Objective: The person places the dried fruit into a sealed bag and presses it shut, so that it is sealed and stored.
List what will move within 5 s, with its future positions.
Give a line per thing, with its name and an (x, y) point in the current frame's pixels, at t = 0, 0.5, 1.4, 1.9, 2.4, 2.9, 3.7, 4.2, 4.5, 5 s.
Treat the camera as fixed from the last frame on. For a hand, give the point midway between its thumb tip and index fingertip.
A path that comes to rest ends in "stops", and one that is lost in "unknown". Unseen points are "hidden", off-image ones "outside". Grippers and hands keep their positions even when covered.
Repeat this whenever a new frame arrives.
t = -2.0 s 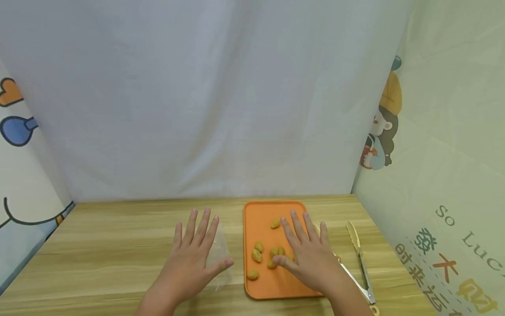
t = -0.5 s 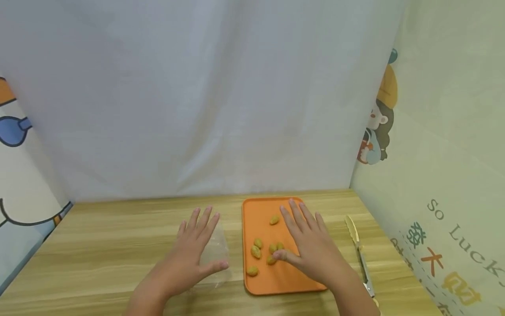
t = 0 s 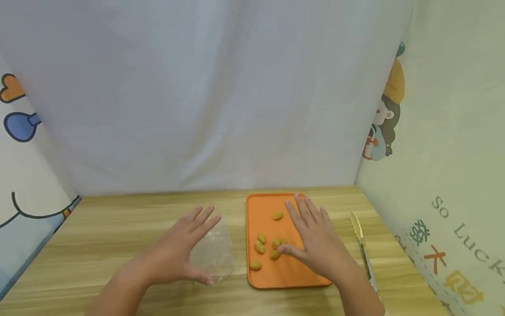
clear plastic container: (211, 250) (211, 250) (225, 247) (226, 237) (214, 233) (208, 231) (212, 234) stops
metal tongs with yellow tips: (361, 255) (361, 255) (361, 255) (361, 255) (361, 255) (361, 255) (361, 255) (361, 255) (345, 257) (345, 256)
left hand: (215, 242) (212, 260) (226, 246) (224, 234) (212, 230) (207, 229) (210, 231) stops

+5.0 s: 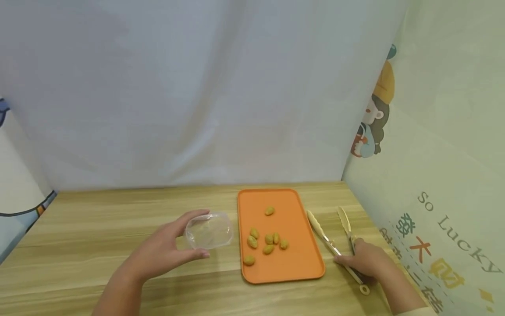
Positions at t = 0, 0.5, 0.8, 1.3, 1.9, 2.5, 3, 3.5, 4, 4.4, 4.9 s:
metal tongs with yellow tips: (342, 248) (344, 234) (344, 230) (346, 212) (318, 197) (312, 201) (305, 214) (296, 231) (291, 243) (290, 245) (288, 249)
right hand: (337, 248) (344, 238) (344, 229) (344, 213) (317, 204) (311, 216) (306, 231) (297, 247) (293, 260) stops

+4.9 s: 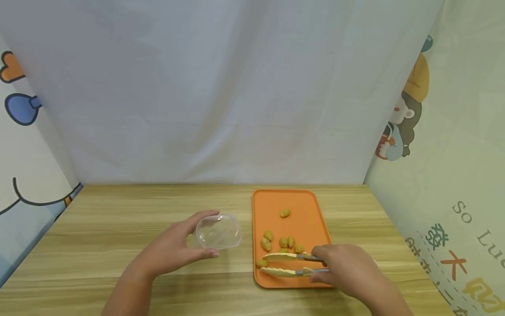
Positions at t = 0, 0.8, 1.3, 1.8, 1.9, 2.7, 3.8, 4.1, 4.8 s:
clear plastic container: (219, 232) (219, 231) (226, 237) (240, 233) (242, 235) (246, 240) (247, 240) (246, 239) (238, 232)
metal tongs with yellow tips: (305, 265) (307, 250) (315, 239) (313, 237) (310, 239) (296, 249) (318, 231) (321, 227) (324, 215)
yellow-brown dried fruit: (262, 262) (261, 242) (264, 224) (261, 224) (259, 226) (245, 240) hidden hidden (227, 234)
left hand: (218, 228) (219, 228) (225, 233) (238, 230) (240, 231) (245, 234) (244, 233) (243, 233) (237, 227)
right hand: (308, 269) (311, 256) (318, 243) (317, 239) (315, 241) (302, 249) (322, 232) (321, 231) (325, 227)

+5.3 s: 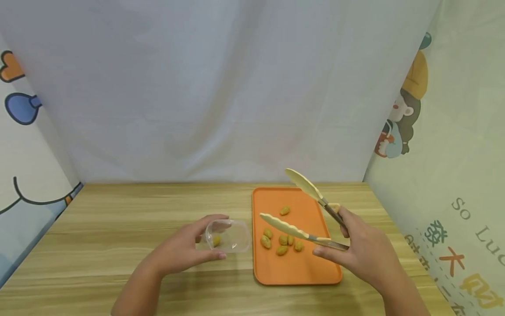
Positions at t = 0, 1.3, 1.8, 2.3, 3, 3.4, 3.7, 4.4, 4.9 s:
metal tongs with yellow tips: (320, 222) (319, 249) (319, 254) (318, 257) (318, 257) (316, 258) (315, 258) (311, 245) (309, 235)
yellow-brown dried fruit: (282, 250) (282, 250) (282, 250) (282, 250) (282, 250) (279, 252) (278, 253) (269, 233) (265, 221)
right hand: (318, 234) (320, 255) (321, 260) (321, 264) (322, 265) (319, 265) (319, 264) (313, 249) (310, 240)

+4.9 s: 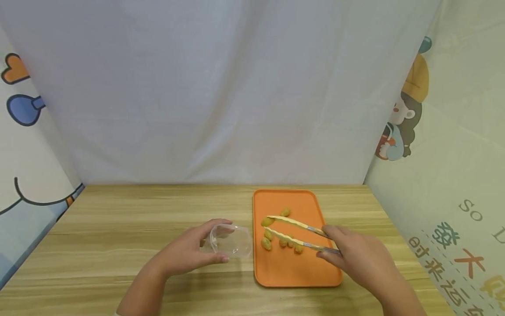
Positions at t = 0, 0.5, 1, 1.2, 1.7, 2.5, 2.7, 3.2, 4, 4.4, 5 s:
clear plastic container: (231, 241) (231, 241) (232, 241) (232, 241) (232, 242) (234, 246) (235, 246) (238, 252) (237, 250) (231, 240) (228, 234)
metal tongs with yellow tips: (311, 237) (303, 240) (295, 246) (294, 246) (291, 248) (293, 252) (298, 246) (307, 247) (328, 229) (328, 237) (327, 250)
yellow-brown dried fruit: (267, 222) (254, 224) (246, 233) (244, 235) (241, 236) (231, 252) hidden hidden hidden hidden hidden
left hand: (230, 236) (230, 236) (230, 236) (230, 236) (230, 236) (232, 240) (233, 241) (236, 246) (235, 243) (230, 234) (227, 228)
right hand: (312, 242) (303, 242) (297, 247) (296, 249) (294, 251) (296, 256) (299, 252) (309, 252) (330, 239) (327, 243) (329, 255)

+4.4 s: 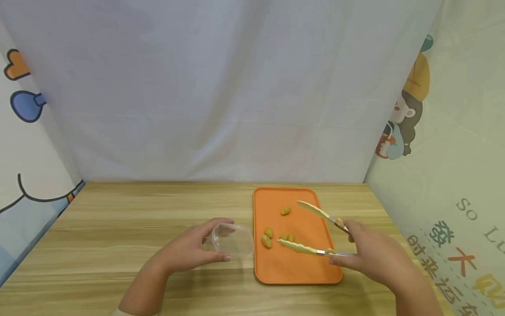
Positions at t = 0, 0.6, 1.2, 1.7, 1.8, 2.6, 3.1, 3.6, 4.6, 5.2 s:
clear plastic container: (233, 241) (230, 234) (230, 234) (232, 238) (232, 238) (240, 242) (247, 252) stops
metal tongs with yellow tips: (328, 237) (327, 249) (326, 250) (329, 253) (329, 253) (336, 255) (344, 260) (341, 253) (328, 241) (320, 249)
yellow-brown dried fruit: (299, 246) (299, 246) (299, 246) (299, 246) (299, 246) (304, 245) (306, 247) (301, 238) (279, 225) (266, 235)
right hand: (327, 243) (329, 254) (330, 256) (333, 259) (334, 259) (339, 261) (348, 264) (346, 260) (334, 248) (323, 253)

